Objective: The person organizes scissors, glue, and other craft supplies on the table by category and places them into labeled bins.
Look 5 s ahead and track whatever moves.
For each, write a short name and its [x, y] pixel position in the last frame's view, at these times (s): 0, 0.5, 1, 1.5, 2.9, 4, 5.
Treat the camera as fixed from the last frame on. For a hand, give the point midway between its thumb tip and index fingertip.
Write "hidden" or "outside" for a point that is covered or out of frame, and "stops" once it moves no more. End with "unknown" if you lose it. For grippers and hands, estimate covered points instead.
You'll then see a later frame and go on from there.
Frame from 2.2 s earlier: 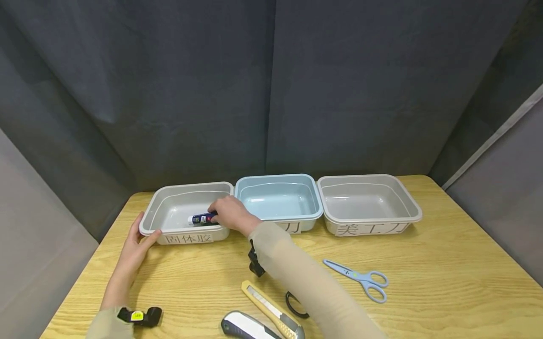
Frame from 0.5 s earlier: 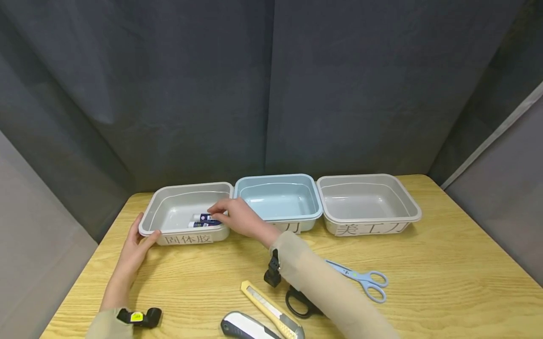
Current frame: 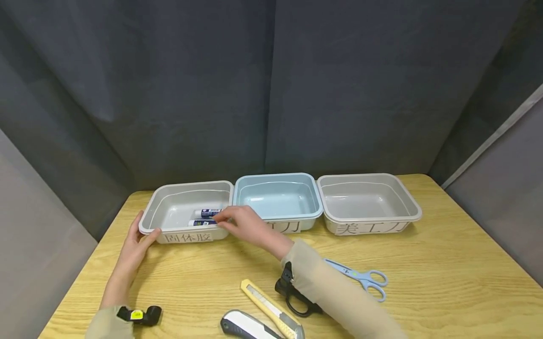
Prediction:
yellow utility knife: [272, 309] [272, 309] [272, 309] [272, 309] [272, 309] [272, 308] [268, 280]
right hand: [225, 220] [238, 230] [248, 243] [259, 255] [274, 300] [278, 304] [280, 276]

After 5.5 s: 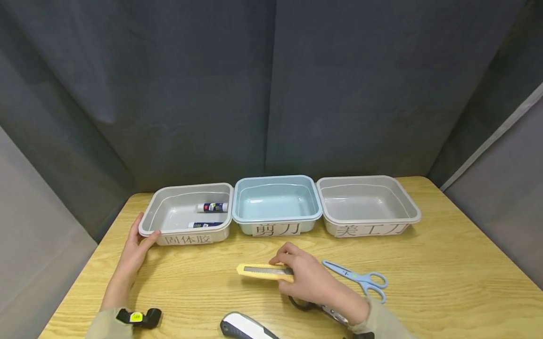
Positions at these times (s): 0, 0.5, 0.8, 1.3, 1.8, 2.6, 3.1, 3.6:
yellow utility knife: [270, 272] [272, 261] [273, 257] [274, 250] [278, 237] [275, 213] [275, 204] [274, 201]
right hand: [283, 268] [287, 258] [287, 255] [288, 247] [290, 234] [288, 211] [287, 203] [285, 198]

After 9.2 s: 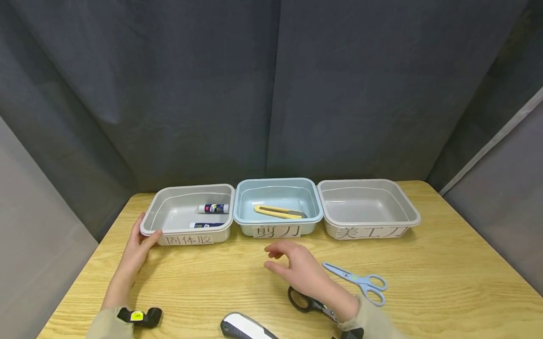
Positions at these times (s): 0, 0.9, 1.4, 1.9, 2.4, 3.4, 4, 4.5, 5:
white and black utility knife: [253, 332] [253, 332] [252, 332] [256, 330] [258, 323] [259, 322] [259, 309] [259, 295] [261, 284]
right hand: [273, 254] [262, 301] [261, 319] [262, 322] [266, 317] [268, 318] [268, 306] [270, 292] [272, 281]

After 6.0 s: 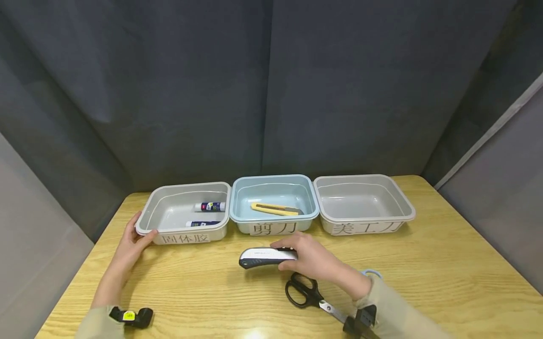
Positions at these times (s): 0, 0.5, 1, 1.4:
white and black utility knife: [271, 257] [275, 239] [275, 221] [273, 208]
right hand: [282, 255] [285, 237] [286, 220] [286, 208]

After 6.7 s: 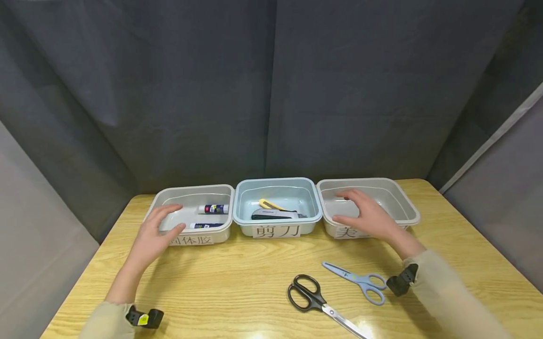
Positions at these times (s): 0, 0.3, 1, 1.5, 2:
left hand: [194, 215] [214, 219] [260, 236] [292, 259] [313, 284]
right hand: [341, 205] [356, 204] [388, 204] [401, 203] [405, 206]

